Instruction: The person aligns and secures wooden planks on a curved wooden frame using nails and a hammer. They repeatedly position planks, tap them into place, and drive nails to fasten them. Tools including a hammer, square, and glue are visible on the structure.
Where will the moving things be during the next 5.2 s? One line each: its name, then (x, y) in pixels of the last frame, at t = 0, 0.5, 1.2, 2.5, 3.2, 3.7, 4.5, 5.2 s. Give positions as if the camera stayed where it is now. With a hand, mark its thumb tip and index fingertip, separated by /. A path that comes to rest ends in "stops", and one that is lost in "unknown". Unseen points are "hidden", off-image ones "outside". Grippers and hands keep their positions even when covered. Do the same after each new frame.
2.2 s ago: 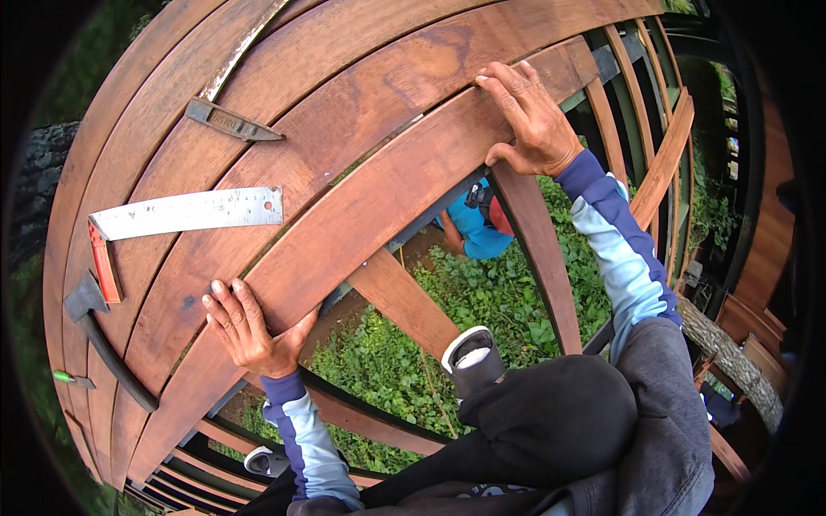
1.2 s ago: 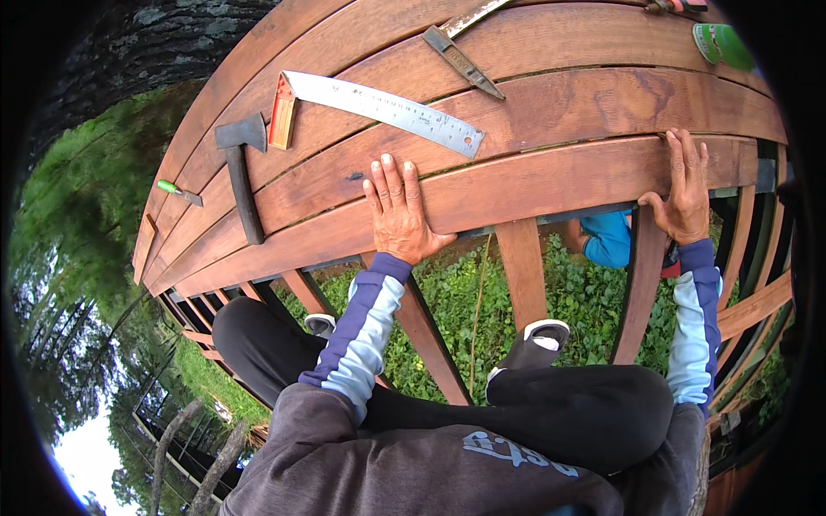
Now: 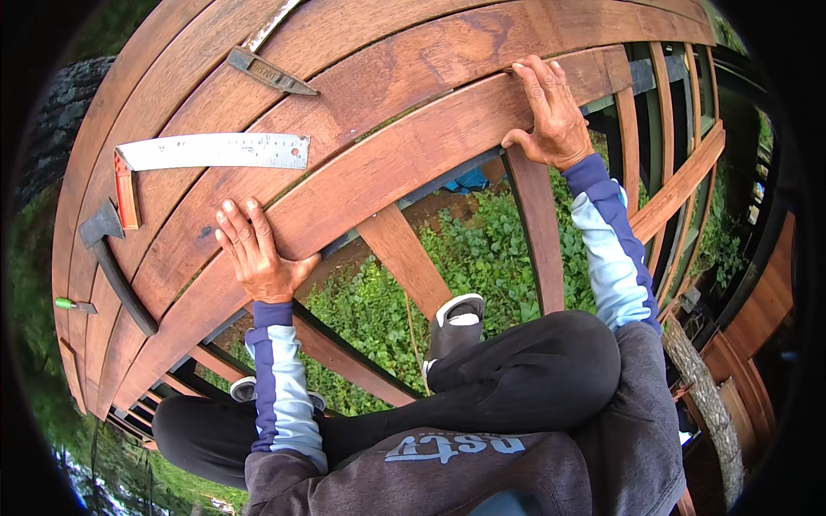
left hand: (322, 248)/(250, 199) (322, 247)/(250, 198) (312, 247)/(246, 202) (309, 249)/(248, 201) (309, 249)/(247, 201) (318, 249)/(246, 202) (312, 246)/(247, 199) (306, 244)/(251, 196)

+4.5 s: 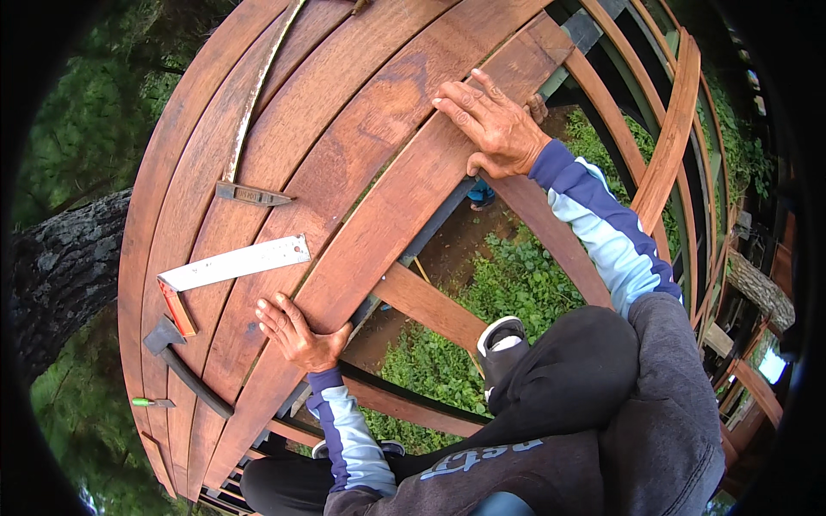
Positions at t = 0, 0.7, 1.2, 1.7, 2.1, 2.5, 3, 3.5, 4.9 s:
long reddish wooden plank: (361, 252) (356, 258) (350, 261) (340, 247) (322, 245) (332, 259) (346, 266) (322, 302) (328, 298)
small dark wooden spacer strip: hidden hidden hidden hidden (411, 43) (393, 110) (377, 184) hidden (358, 229)
left hand: (348, 315)/(278, 293) (344, 315)/(280, 289) (343, 312)/(278, 285) (331, 308)/(269, 281) (319, 309)/(263, 280) (328, 314)/(267, 286) (354, 303)/(280, 277) (295, 404)/(242, 350) (294, 385)/(245, 367)
right hand: (472, 162)/(435, 97) (473, 163)/(439, 95) (473, 159)/(437, 92) (434, 119)/(407, 88) (400, 14)/(396, 9) (366, 195)/(363, 186) (379, 189)/(372, 184) (330, 245)/(310, 236) (336, 222)/(334, 209)

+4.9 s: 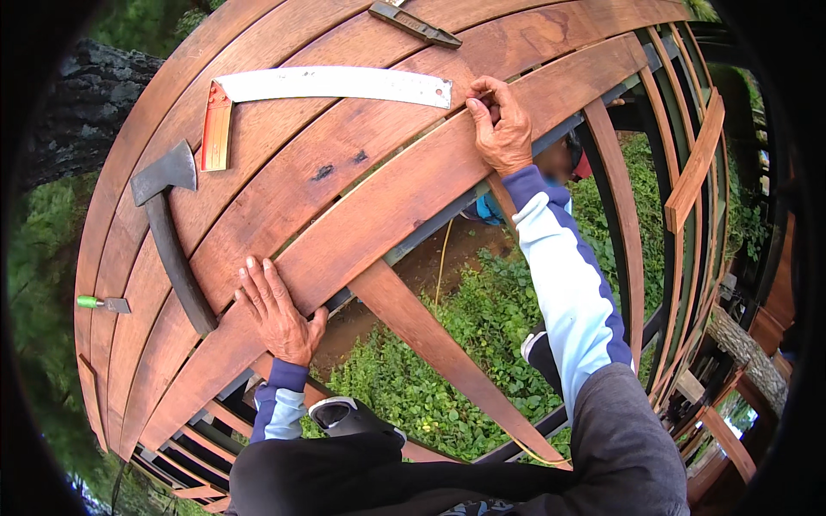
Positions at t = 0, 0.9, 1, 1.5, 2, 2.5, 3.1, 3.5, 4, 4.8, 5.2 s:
long reddish wooden plank: (407, 193) (406, 199) (405, 199) (419, 172) (448, 158) (411, 185) (387, 145) (407, 158) (413, 190) (367, 223) (375, 217)
small dark wooden spacer strip: (492, 111) (499, 99) (499, 98) (481, 97) (481, 97) hidden hidden hidden hidden hidden hidden
left hand: (312, 309)/(263, 257) (322, 305)/(264, 261) (326, 303)/(264, 261) (339, 304)/(264, 265) (330, 295)/(265, 250) (323, 295)/(264, 249) (282, 299)/(256, 231) (292, 310)/(260, 231) (308, 311)/(281, 234) (317, 310)/(288, 229) (313, 308)/(286, 229)
right hand: (467, 100)/(474, 84) (487, 103)/(496, 83) (492, 103)/(501, 83) (375, 217)/(375, 174) (376, 212)/(372, 176) (515, 231)/(519, 211) (378, 302)/(396, 291) (381, 309)/(398, 284) (401, 290)/(403, 278) (422, 272)/(440, 294) (412, 274)/(430, 295)

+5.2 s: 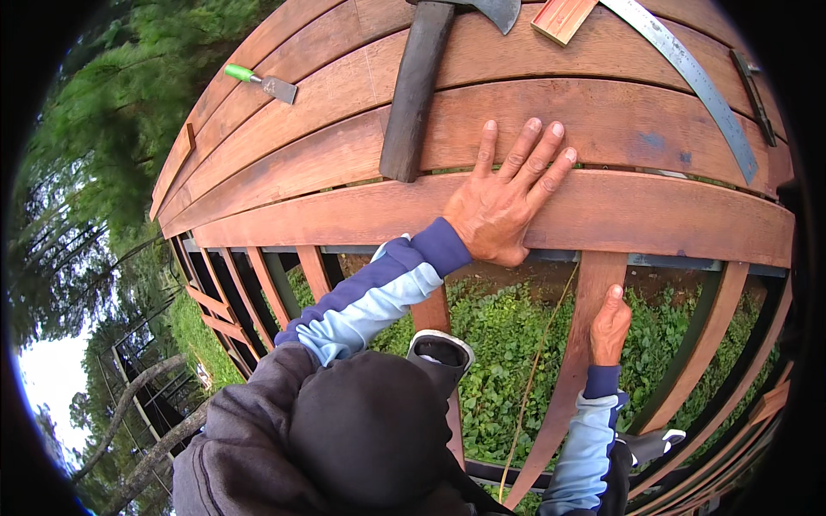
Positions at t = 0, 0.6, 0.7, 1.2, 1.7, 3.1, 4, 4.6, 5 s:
long reddish wooden plank: (652, 215) (676, 228) (680, 229) (700, 210) (687, 223) (670, 190) (694, 225) (680, 217) (683, 214)
left hand: (515, 239)/(569, 150) (511, 231)/(567, 145) (511, 231)/(566, 143) (508, 222)/(565, 139) (513, 227)/(566, 143) (517, 197)/(535, 116) (534, 203)/(563, 126) (532, 192)/(566, 122) (530, 192)/(563, 123)
right hand: (615, 283)/(602, 310) (606, 280)/(592, 289) (603, 279)/(591, 284) (597, 272)/(589, 289) (602, 274)/(585, 289) (645, 318)/(645, 310) (641, 342)/(639, 334) (634, 340)/(655, 330) (641, 349)/(646, 344)

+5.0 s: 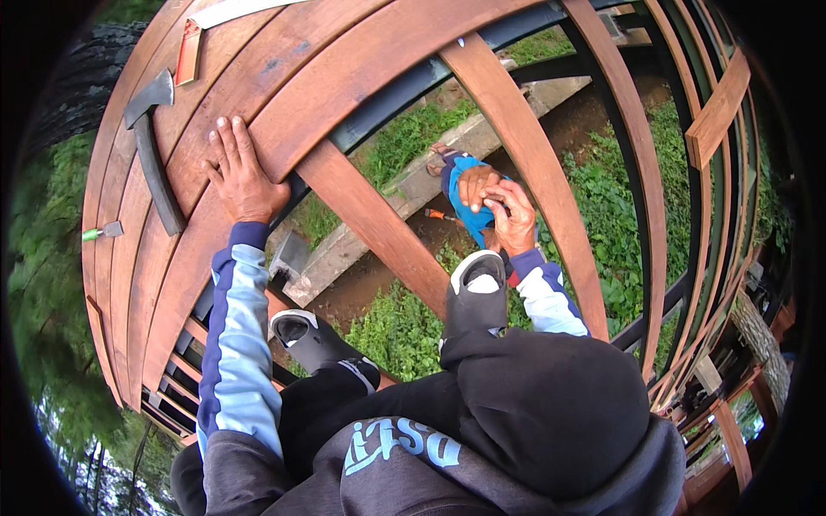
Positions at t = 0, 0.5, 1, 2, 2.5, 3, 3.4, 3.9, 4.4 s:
long reddish wooden plank: (346, 75) (364, 73) (369, 74) (412, 37) stops
small dark wooden spacer strip: (497, 200) outside outside outside outside outside outside outside outside
left hand: (270, 172)/(235, 116) (279, 177)/(238, 119) (284, 181)/(241, 119) (391, 3)/outside outside outside outside outside outside
right hand: (492, 202)/(490, 194) outside outside outside outside outside outside outside outside

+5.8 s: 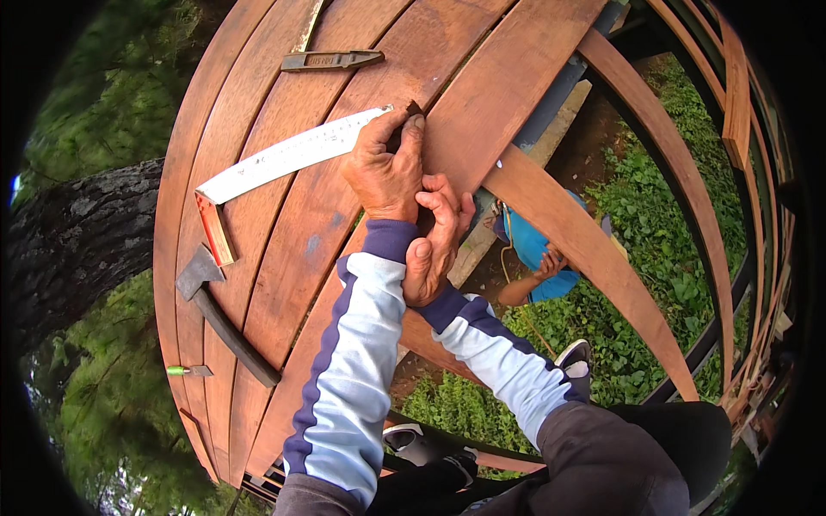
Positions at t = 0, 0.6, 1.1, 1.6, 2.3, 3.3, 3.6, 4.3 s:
right hand: (419, 246)/(423, 192) (420, 252)/(407, 181) (418, 264)/(398, 190) (428, 267)/(405, 191) (422, 265)/(404, 187) stops

